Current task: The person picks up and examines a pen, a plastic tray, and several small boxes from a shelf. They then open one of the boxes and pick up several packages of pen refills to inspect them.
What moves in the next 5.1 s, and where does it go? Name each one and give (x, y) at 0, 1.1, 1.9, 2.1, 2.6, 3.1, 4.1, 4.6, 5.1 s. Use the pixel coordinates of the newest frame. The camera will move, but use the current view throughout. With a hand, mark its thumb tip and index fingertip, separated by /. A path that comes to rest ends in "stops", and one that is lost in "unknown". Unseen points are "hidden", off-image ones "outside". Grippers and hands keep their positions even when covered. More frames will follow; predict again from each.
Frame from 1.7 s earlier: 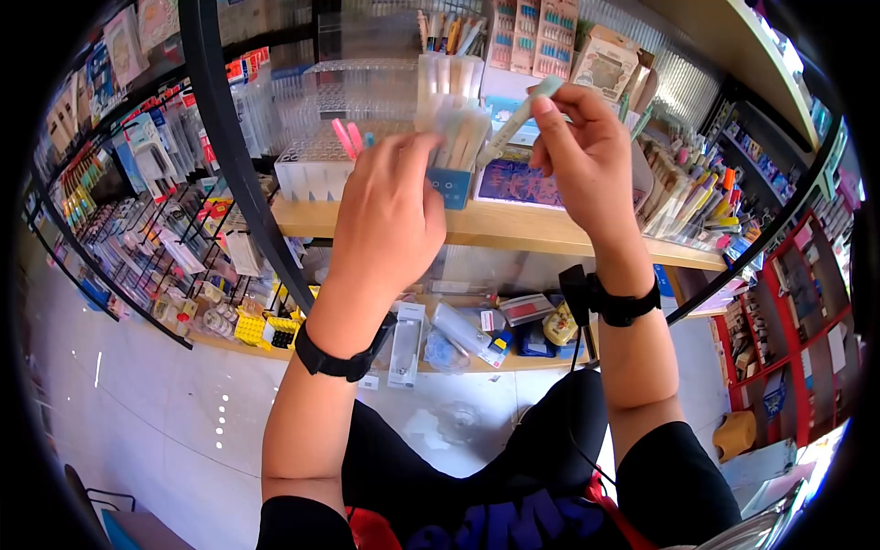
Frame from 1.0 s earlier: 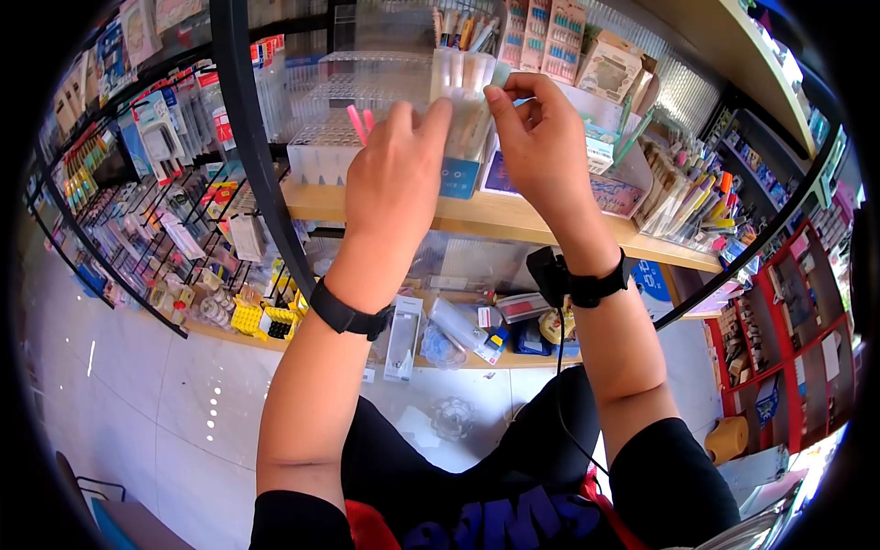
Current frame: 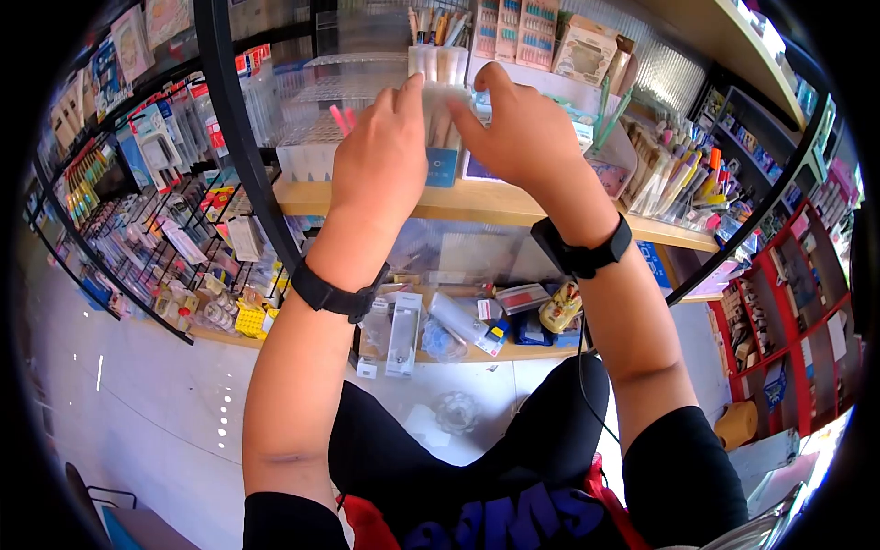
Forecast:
white pen: hidden hidden hidden hidden hidden hidden hidden (440, 307) (479, 286)
pale gray-blue pen: hidden hidden hidden hidden hidden hidden hidden (435, 318) (404, 275)
left hand: (406, 125)/(411, 88) (487, 332)/(488, 330) (423, 335)/(419, 340) (420, 338)/(413, 339) (405, 331)/(399, 334) (409, 337)/(407, 337) (414, 342)/(405, 341) (437, 300)/(443, 299) (414, 262)/(434, 268)
right hand: (463, 101)/(489, 89) (498, 325)/(496, 325) (461, 321)/(462, 314) (463, 336)/(473, 309) (458, 332)/(470, 316) (493, 304)/(501, 279) (455, 331)/(461, 324) (432, 315)/(430, 319) (472, 293)/(466, 285)

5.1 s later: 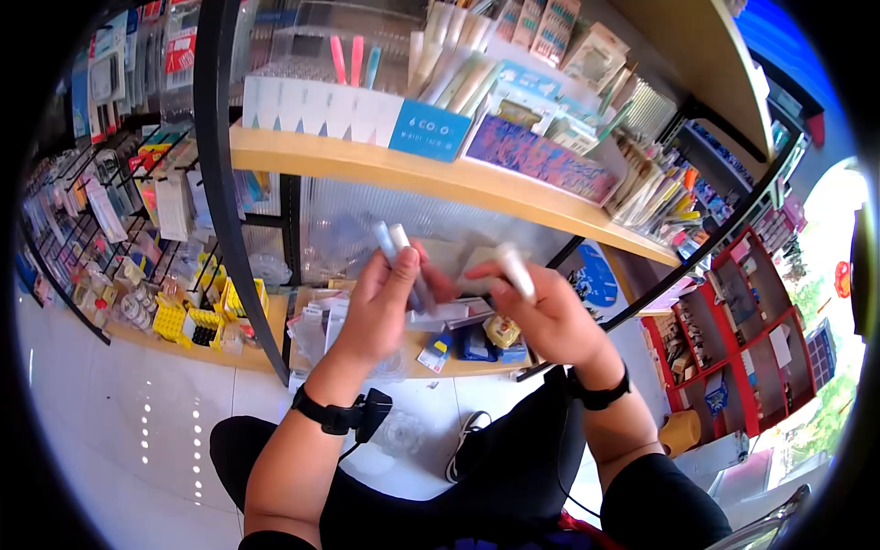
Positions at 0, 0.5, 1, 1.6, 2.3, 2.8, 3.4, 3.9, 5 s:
white pen: (517, 274) (564, 26) (440, 10) (421, 36) (414, 45) stops
cream pen: (411, 264) (367, 227) (372, 223) (385, 226) (385, 224) (387, 222) (417, 236) (459, 228) (456, 45)
pale gray-blue pen: (395, 261) (350, 239) (355, 230) (367, 233) (368, 231) (369, 229) (392, 233) (407, 240) (428, 236)
left hand: (412, 244)/(431, 254) (378, 215)/(391, 241) (381, 218)/(394, 245) (396, 228)/(402, 252) (397, 224)/(403, 239) (397, 224)/(407, 246) (410, 235)/(432, 237) (426, 247)/(462, 228) (423, 227)/(442, 224)
right hand: (489, 286)/(479, 276) (565, 8)/(526, 38) (436, 30)/(450, 20) (432, 0)/(461, 9) (435, 39)/(438, 22) (455, 60)/(433, 15) (419, 217)/(396, 178) (485, 182)/(477, 178) (475, 1)/outside

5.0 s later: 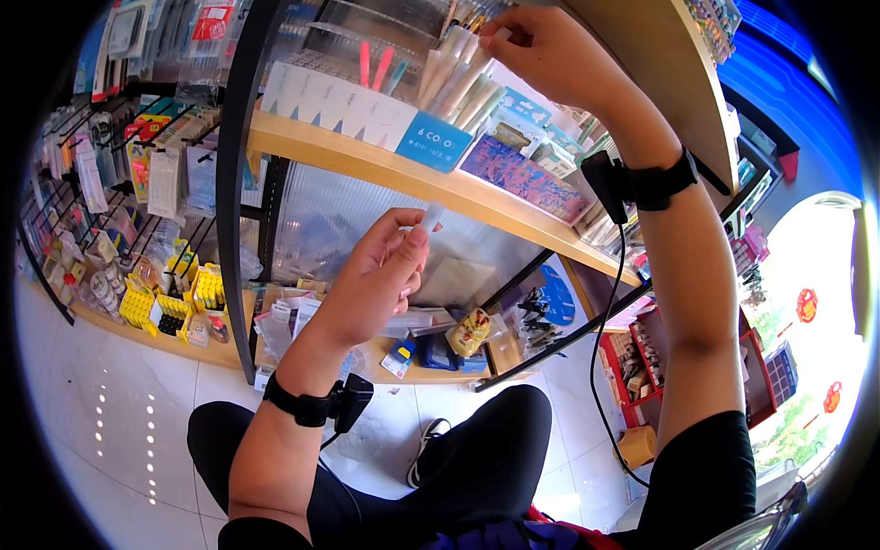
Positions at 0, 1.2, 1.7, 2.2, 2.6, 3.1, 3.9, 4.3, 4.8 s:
cream pen: (465, 74) (445, 81) (439, 84) stops
pale gray-blue pen: (422, 236) (421, 230) (419, 216) (456, 217) (494, 83) (469, 62) (514, 21) (506, 38) (474, 61)
left hand: (422, 227)/(434, 228) (421, 224)/(437, 225) (421, 227)/(426, 204) (465, 235)/(453, 205) (487, 252)/(497, 246) (522, 321)/(514, 297) (433, 514)/(424, 488) (406, 529)/(367, 539) (350, 528)/(325, 545)
right hand: (493, 40)/(489, 35) (467, 46)/(454, 42) (462, 66)/(452, 49) (482, 210)/(474, 196) (509, 69)/(510, 64) (478, 45)/(488, 45) outside/(538, 5) (520, 6)/(520, 19) (492, 26)/(487, 33)

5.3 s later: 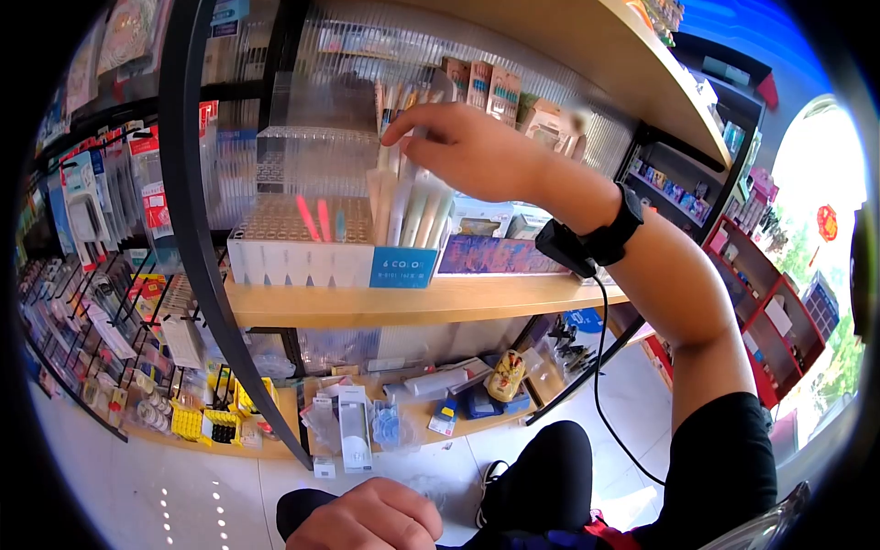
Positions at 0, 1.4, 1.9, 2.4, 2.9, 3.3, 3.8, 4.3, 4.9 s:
pale gray-blue pen: (401, 199) (453, 303) (445, 307) (463, 301) (536, 188) (537, 186) (534, 341) (466, 338) (409, 341)
left hand: outside (397, 184)/(394, 166) (432, 221)/(431, 164) (445, 220)/(448, 174) (443, 217)/(451, 175) (447, 218)/(445, 165) (513, 327)/(502, 288) (474, 344)/(467, 313) (418, 347)/(417, 319)
right hand: (416, 146)/(405, 146) (469, 256)/(461, 211) (460, 260)/(459, 211) (480, 255)/(473, 202) (550, 175)/(547, 163) (553, 169)/(550, 153) (548, 323)/(539, 310) (536, 205)/(517, 175) (406, 138)/(385, 131)

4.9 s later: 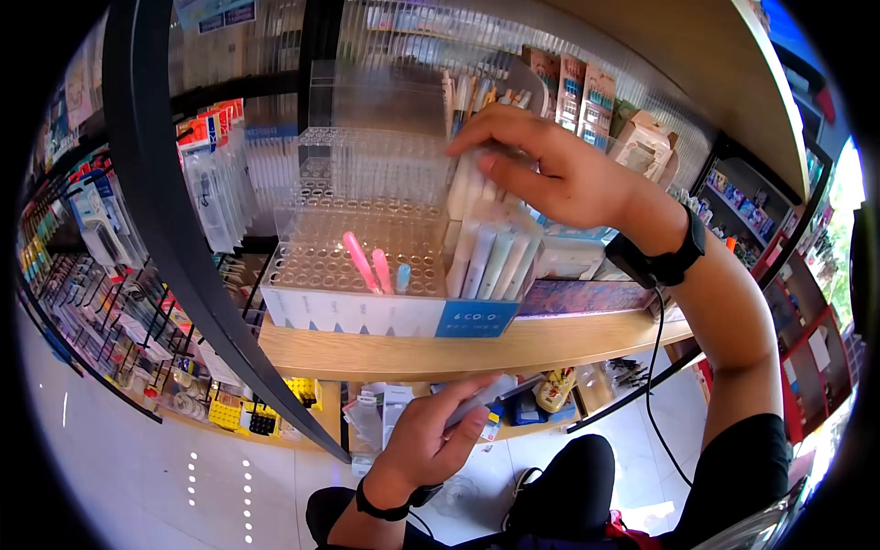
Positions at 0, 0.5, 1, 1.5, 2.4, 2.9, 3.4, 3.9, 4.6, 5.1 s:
pale gray-blue pen: (476, 401) (464, 399) (490, 419) (489, 162) (443, 229) hidden hidden hidden hidden hidden
clear flower-shaped plastic tray: (462, 496) (462, 496) (462, 496) (462, 496) (462, 496) (462, 496) (462, 496) (462, 496) (456, 491) (521, 469)
left hand: (486, 412)/(486, 374) (479, 409)/(479, 368) (486, 430)/(482, 396) (466, 414)/(450, 381) (462, 414)/(449, 386) (516, 442)/(517, 434) (525, 438)/(521, 431) (500, 467)/(495, 470) (436, 493)/(430, 489) (487, 464)/(485, 463)
right hand: (491, 165)/(461, 151) (477, 164)/(461, 149) (512, 433)/(486, 399) (509, 91)/(518, 95) (456, 198)/(494, 188) (550, 373)/(550, 356) (533, 427)/(529, 417) (545, 431)/(541, 426) (565, 426)/(566, 417) (541, 442)/(543, 427)

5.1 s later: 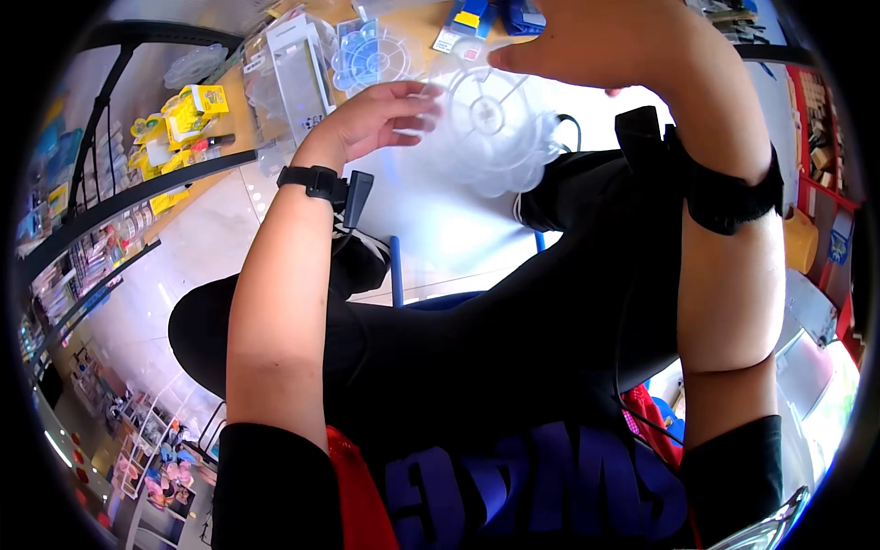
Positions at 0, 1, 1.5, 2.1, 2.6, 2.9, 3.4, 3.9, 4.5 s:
clear flower-shaped plastic tray: (491, 121) (492, 3) (265, 2) (231, 53) (230, 64) (238, 40) outside outside hidden
clear flower-shaped plastic tray: (371, 62) (370, 30) (313, 38) (305, 66) (308, 69) (295, 69) (290, 76) (292, 78) (248, 78)
left hand: (426, 110)/(433, 106) (335, 72)/(353, 54) (138, 79)/(219, 31) (146, 101)/(198, 53) (168, 103)/(198, 55) (168, 82)/(190, 40) (182, 93)/(192, 54) (196, 95)/(193, 58) (129, 98)/(149, 80)
right hand: (514, 49)/(528, 14) outside outside (295, 17)/outside (276, 56)/outside (308, 11)/outside unknown

